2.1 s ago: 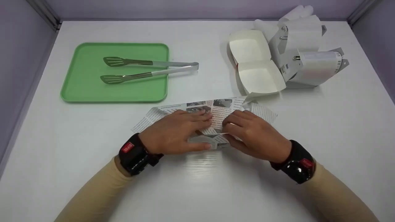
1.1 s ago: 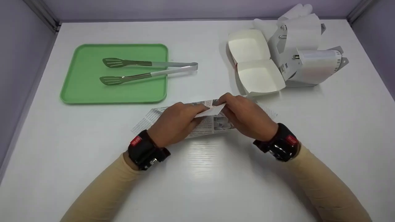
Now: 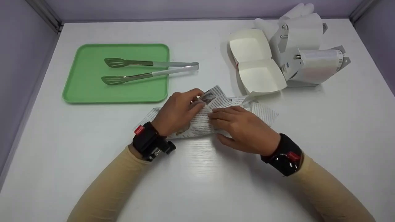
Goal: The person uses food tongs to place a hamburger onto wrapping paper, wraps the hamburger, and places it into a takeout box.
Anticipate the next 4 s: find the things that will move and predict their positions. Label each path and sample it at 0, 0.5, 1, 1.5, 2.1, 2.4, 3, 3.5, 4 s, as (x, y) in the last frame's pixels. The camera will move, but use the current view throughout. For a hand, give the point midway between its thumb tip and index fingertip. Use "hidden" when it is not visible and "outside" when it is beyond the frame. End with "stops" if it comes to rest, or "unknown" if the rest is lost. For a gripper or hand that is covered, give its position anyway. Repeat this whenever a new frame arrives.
left hand: (207, 102) (198, 94) (210, 112) (212, 115) (203, 111) (181, 98) (160, 110) (152, 122) (150, 113)
right hand: (214, 127) (212, 127) (213, 126) (214, 123) (202, 114) stops

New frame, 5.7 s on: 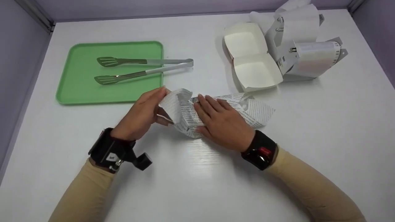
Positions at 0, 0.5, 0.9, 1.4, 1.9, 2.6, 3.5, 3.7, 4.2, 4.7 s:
newsprint-patterned burger wrapping paper: (199, 116) (197, 117) (197, 117) (218, 113) (218, 111) (218, 110) (217, 113) (220, 113) (218, 111) (221, 110)
right hand: (197, 115) (197, 115) (196, 115) (200, 118) (199, 118) (202, 117) (225, 109) (230, 106) (221, 124) (217, 127)

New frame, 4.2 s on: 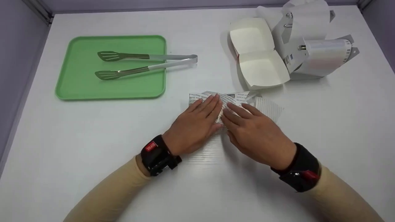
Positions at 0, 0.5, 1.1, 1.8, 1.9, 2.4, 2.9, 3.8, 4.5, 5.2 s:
newsprint-patterned burger wrapping paper: (223, 110) (226, 109) (227, 113) (230, 113) (229, 113) (229, 114) (228, 115) (225, 114) (217, 115) (222, 114)
left hand: (222, 113) (218, 117) (217, 122) (218, 125) stops
right hand: (225, 123) (222, 126) (252, 109) (270, 105) (270, 105) (268, 105) (264, 104) (251, 93) (225, 93) (235, 95)

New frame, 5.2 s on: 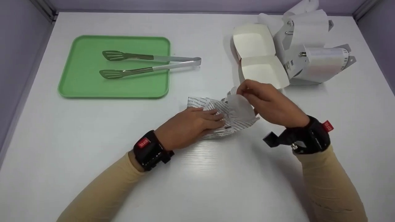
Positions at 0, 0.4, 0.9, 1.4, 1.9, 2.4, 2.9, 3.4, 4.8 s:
newsprint-patterned burger wrapping paper: (225, 116) (225, 116) (219, 117) (212, 117) (210, 117) (206, 117) stops
left hand: (220, 128) (218, 126) (214, 130) (214, 129) (209, 123) (201, 116) (205, 100) (200, 102) (204, 119)
right hand: (239, 97) (239, 112) (232, 115) (223, 121) (216, 126) (213, 128) (213, 128) (213, 126) (207, 126)

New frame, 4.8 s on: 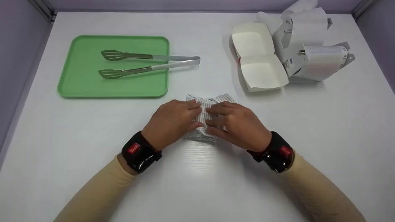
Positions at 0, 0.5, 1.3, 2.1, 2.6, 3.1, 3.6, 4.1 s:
right hand: (206, 125) (205, 120) (205, 123) (210, 128) (230, 101) (282, 71) (319, 62) (316, 58)

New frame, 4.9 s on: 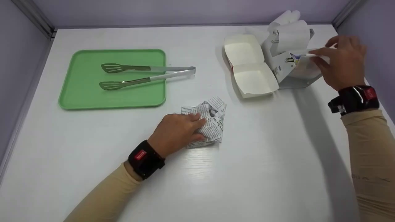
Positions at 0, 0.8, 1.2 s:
sticker label roll with white backing strip: (308, 63) (306, 53) (304, 62)
right hand: (311, 55) (314, 33) (297, 61)

